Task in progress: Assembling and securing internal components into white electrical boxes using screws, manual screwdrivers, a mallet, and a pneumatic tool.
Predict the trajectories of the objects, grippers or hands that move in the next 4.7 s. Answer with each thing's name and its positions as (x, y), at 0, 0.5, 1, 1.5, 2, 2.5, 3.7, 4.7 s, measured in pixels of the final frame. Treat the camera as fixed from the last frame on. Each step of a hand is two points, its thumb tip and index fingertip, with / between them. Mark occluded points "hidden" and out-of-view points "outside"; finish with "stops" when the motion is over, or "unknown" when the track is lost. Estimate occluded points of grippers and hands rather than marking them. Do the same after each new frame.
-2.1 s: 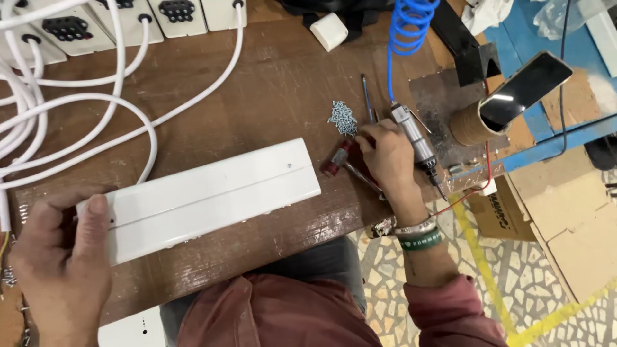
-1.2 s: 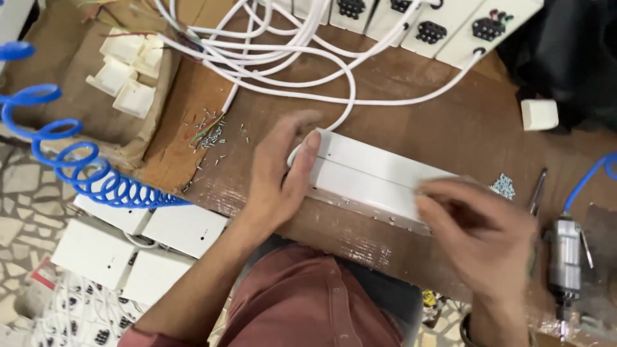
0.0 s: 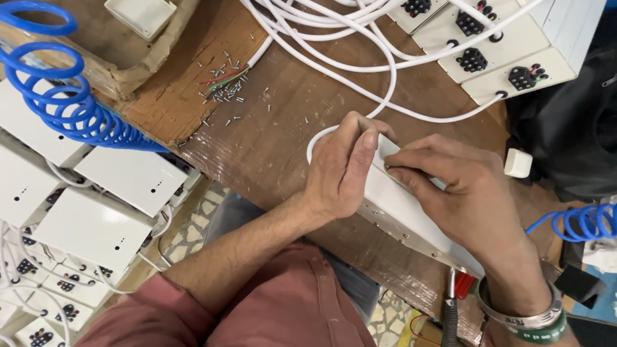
white electrical box with cable: (410, 212) (409, 213) (412, 213) (412, 213) (411, 213) (453, 208) (450, 209) (434, 204)
silver pneumatic screwdriver: (513, 301) (513, 301) (513, 301) (513, 301) (513, 301) (513, 301) outside (609, 113)
small silver screw: (387, 166) (384, 164) (389, 163) (390, 164) (389, 164) hidden (403, 156) (403, 156)
left hand: (370, 137)/(380, 135) (371, 137)/(381, 134) (375, 137)/(381, 137) (374, 137)/(379, 138) (378, 137)/(387, 136) (374, 124)/(369, 142) (405, 132)/(403, 152) (400, 127)/(403, 142)
right hand: (394, 175)/(390, 156) (392, 172)/(393, 157) (396, 176)/(395, 155) (394, 178)/(395, 155) (396, 172)/(413, 138) (406, 164)/(451, 125) (600, 108)/(609, 68) (538, 97)/(542, 60)

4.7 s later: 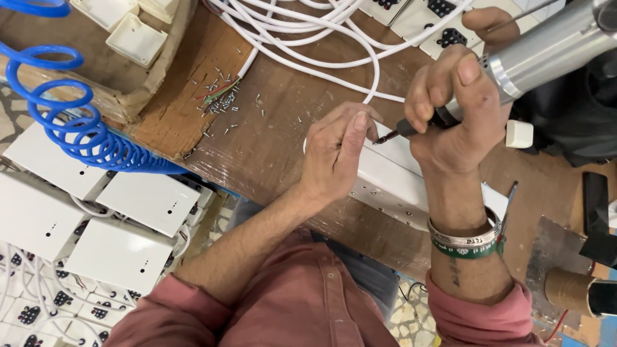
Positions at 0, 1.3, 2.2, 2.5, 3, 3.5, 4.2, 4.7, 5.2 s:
silver pneumatic screwdriver: (525, 67) (509, 77) (499, 100) (497, 106) (489, 109) (497, 118) (497, 112) (496, 108) (492, 106)
left hand: (360, 116)/(371, 130) (361, 117)/(373, 126) (363, 117)/(374, 137) (361, 118)/(372, 138) (360, 119)/(372, 135) (359, 119)/(374, 131) (363, 118)/(375, 122) (361, 117)/(374, 120) (362, 115)/(375, 117)
right hand: (468, 65)/(471, 32) (476, 75)/(457, 87) (442, 102)/(489, 54) (432, 105)/(461, 67) (422, 114)/(477, 54) (444, 112)/(468, 73) (434, 109)/(460, 90) (437, 104)/(460, 85) (428, 108)/(459, 81)

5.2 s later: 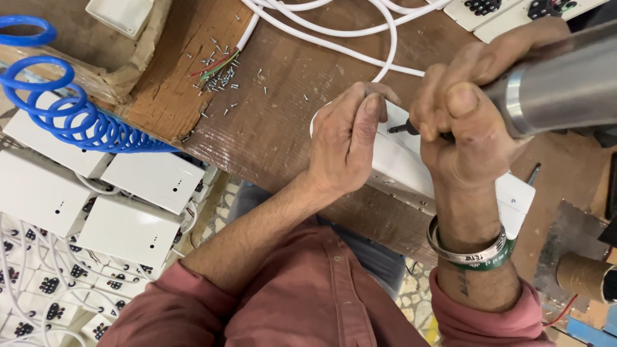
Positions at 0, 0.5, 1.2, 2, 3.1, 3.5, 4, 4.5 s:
white electrical box with cable: (419, 171) (419, 169) (425, 169) (391, 213) (427, 207) (328, 168) outside (146, 249)
silver pneumatic screwdriver: (540, 93) (538, 86) outside (612, 287) stops
left hand: (374, 99)/(389, 99) (371, 100)/(387, 99) (382, 95)/(386, 102) (321, 184)/(305, 151) (435, 110)/outside (93, 272)/(119, 165) outside (129, 324)/(143, 291)
right hand: (455, 92)/(497, 59) (446, 81)/(485, 39) outside (501, 250)/(500, 248) (404, 244)/(422, 222) (378, 226)/(405, 170) outside/(81, 331) (98, 219)/(119, 193)

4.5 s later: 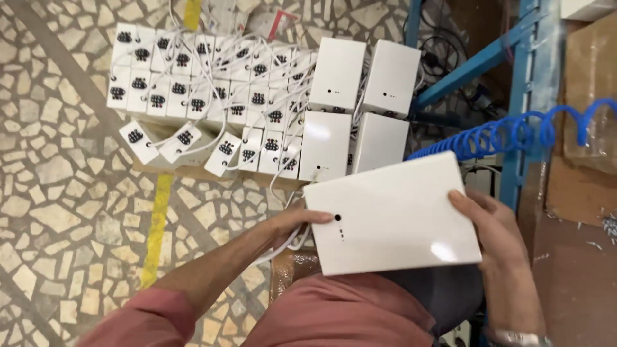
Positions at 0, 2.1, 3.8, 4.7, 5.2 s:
white electrical box with cable: (393, 214) (325, 58) hidden hidden hidden
left hand: (331, 222)/(328, 204) (323, 100)/(308, 95) outside outside outside
right hand: (455, 196)/(452, 190) (453, 275)/(442, 279) outside outside outside

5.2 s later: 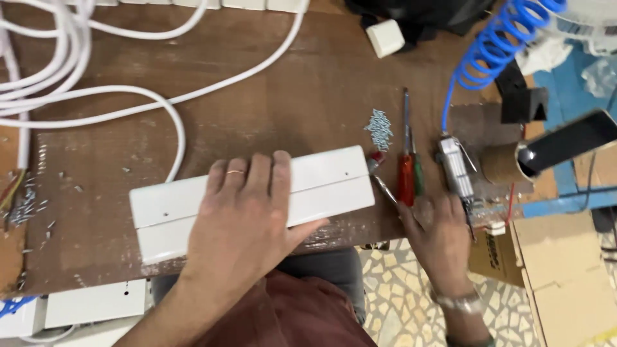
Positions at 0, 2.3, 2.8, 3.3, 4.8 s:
white electrical box with cable: (253, 204) (252, 204) (261, 186) (255, 196) (248, 194)
red-tipped mallet with black grip: (388, 193) hidden (453, 95) (415, 160) (325, 144)
left hand: (319, 222)/(269, 156) (287, 238)/(239, 168) (336, 212)/(287, 156) (333, 217)/(286, 151) (330, 219)/(285, 152)

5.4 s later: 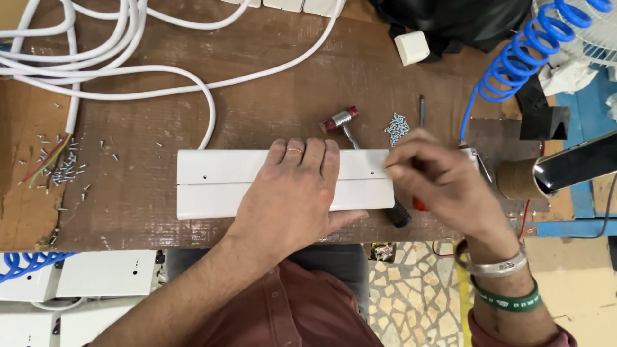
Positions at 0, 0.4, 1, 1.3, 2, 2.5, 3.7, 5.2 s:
silver pneumatic screwdriver: (472, 166) (472, 166) (472, 166) (472, 166) (472, 166) (471, 173) (528, 122) (506, 140)
small silver screw: (386, 168) (375, 171) (374, 171) (374, 172) (374, 171) (375, 168) (372, 169) (368, 170)
left hand: (362, 216)/(324, 147) (357, 216)/(323, 146) (358, 216)/(324, 143) (359, 216)/(325, 142) (359, 215)/(327, 144) (361, 212)/(329, 142) (372, 215)/(347, 143) (372, 211)/(347, 142)
right hand: (394, 170)/(388, 163) (382, 178)/(378, 166) (379, 181)/(386, 165) (385, 180)/(384, 149) (379, 172)/(405, 159) (447, 168)/(479, 159) (500, 113)/(491, 89) (430, 157)/(443, 113)

